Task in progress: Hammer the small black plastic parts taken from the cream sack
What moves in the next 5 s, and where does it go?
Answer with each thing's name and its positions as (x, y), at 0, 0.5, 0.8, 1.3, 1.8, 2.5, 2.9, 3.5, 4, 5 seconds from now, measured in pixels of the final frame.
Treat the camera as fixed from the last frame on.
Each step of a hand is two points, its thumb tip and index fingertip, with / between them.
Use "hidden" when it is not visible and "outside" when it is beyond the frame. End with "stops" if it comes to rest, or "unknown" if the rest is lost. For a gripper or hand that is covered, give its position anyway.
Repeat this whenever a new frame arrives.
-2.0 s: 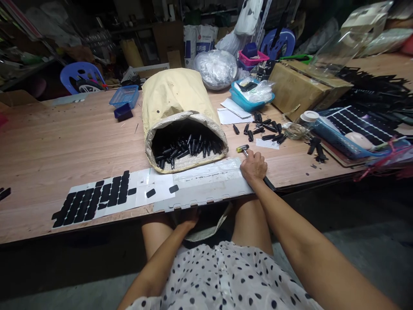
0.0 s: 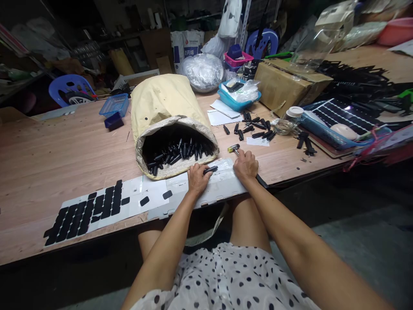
small yellow-faced hammer: (236, 152) (225, 164) (222, 167) (237, 156) (235, 154) (234, 153) (233, 154) (231, 153) (231, 153) (221, 168)
small black plastic part: hidden hidden hidden hidden hidden hidden hidden (170, 160) (210, 170) (212, 170)
left hand: (209, 173)/(209, 169) (210, 173)/(210, 170) (211, 172)/(212, 170) (214, 173)/(213, 171) (213, 170)/(213, 169) (199, 211)/(201, 208) (207, 221)/(209, 218) (171, 160)/(169, 161) (207, 174)/(208, 173) (210, 172)/(211, 169)
right hand: (239, 158)/(237, 152) (230, 171)/(223, 163) (228, 175)/(220, 167) (239, 163)/(235, 156) (237, 159)/(235, 154) (237, 159)/(236, 153) (236, 160)/(235, 154) (234, 160)/(233, 153) (233, 159)/(233, 153) (228, 175)/(221, 168)

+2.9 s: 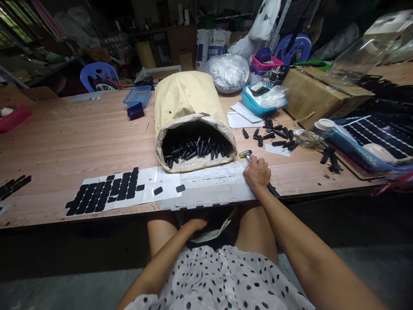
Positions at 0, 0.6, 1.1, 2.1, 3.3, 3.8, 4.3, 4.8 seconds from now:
small yellow-faced hammer: (248, 158) (245, 156) (245, 156) (234, 170) (249, 157) stops
small black plastic part: hidden (184, 154) (222, 170) (223, 170) (225, 169) hidden hidden hidden
left hand: (211, 220)/(213, 217) (185, 155)/(182, 155) (219, 174)/(219, 173) (221, 172)/(223, 170) (223, 170)/(224, 170) unknown
right hand: (250, 164)/(249, 158) (247, 163)/(247, 157) (247, 163)/(247, 157) (241, 177)/(234, 169) (250, 163)/(250, 158) stops

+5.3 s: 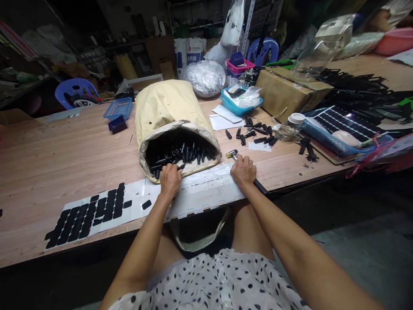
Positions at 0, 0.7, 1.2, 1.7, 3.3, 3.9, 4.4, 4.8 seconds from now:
small yellow-faced hammer: (234, 157) (237, 158) (223, 171) (234, 163) (235, 157) (233, 157) (232, 157) (233, 161)
small black plastic part: (181, 167) (214, 173) (213, 174) (214, 172) hidden hidden hidden hidden
left hand: (181, 170)/(182, 170) (213, 175)/(213, 172) stops
right hand: (236, 163)/(236, 158) (239, 164)/(236, 158) (228, 176)/(221, 170) (237, 170)/(232, 162) (237, 164)/(237, 158) (235, 164)/(235, 158) (234, 164)/(235, 158) (236, 168)/(230, 161)

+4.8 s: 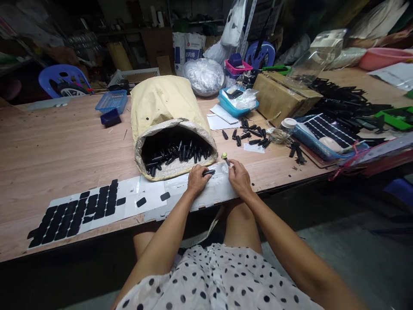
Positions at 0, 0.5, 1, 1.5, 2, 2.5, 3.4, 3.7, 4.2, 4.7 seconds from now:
small yellow-faced hammer: (228, 161) (220, 170) (234, 161) (234, 158) (234, 158) (235, 159) (233, 159) (232, 158) (232, 161) (220, 173)
small black plastic part: hidden hidden hidden hidden hidden hidden (167, 165) (211, 175) stops
left hand: (208, 175)/(209, 172) (209, 174)/(211, 171) (211, 175)/(211, 173) (214, 180)/(215, 178) unknown
right hand: (230, 168)/(225, 161) (224, 177)/(216, 170) (236, 168)/(232, 161) (235, 164)/(235, 159) (235, 165)/(235, 159) (236, 165)/(236, 160) (234, 165)/(235, 159) (235, 164)/(235, 159) (234, 168)/(230, 161) (223, 178)/(216, 171)

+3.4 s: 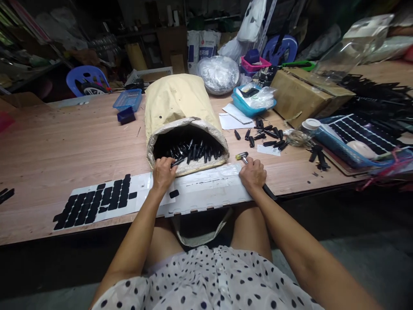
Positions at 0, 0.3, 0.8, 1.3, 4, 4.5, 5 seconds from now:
small yellow-faced hammer: (245, 159) (244, 159) (244, 162) (230, 173) (245, 157) stops
small black plastic part: (177, 162) (221, 175) (221, 174) (221, 173) hidden hidden hidden
left hand: (177, 165)/(178, 164) (217, 178)/(219, 176) (218, 177)/(221, 173) (219, 176)/(222, 173) unknown
right hand: (246, 166)/(247, 160) (247, 165)/(247, 160) (246, 169)/(241, 162) (234, 179)/(227, 171) (247, 164)/(247, 159) stops

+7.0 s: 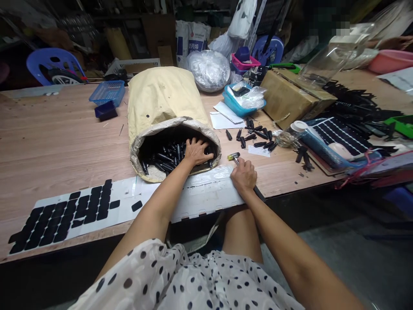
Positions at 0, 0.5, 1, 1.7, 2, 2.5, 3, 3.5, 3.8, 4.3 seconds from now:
small yellow-faced hammer: (236, 160) (236, 159) (236, 158) (236, 158) (233, 157) (234, 157) (228, 180) (225, 183) (225, 181) (239, 163)
small black plastic part: hidden hidden hidden (166, 175) (154, 182) (211, 182) (212, 183) stops
left hand: (212, 155)/(209, 146) (199, 165)/(204, 157) (182, 168)/(185, 161) (172, 176)/(165, 176) (157, 185)/(156, 184) (209, 186)/(210, 182) (210, 186)/(212, 183) stops
right hand: (237, 167)/(238, 160) (237, 166)/(237, 160) (236, 166)/(237, 160) (235, 165)/(237, 159) (235, 165)/(235, 159) (235, 164)/(235, 158) (231, 188)/(225, 178) (229, 192)/(221, 182) (230, 188)/(223, 179) (241, 171)/(239, 164)

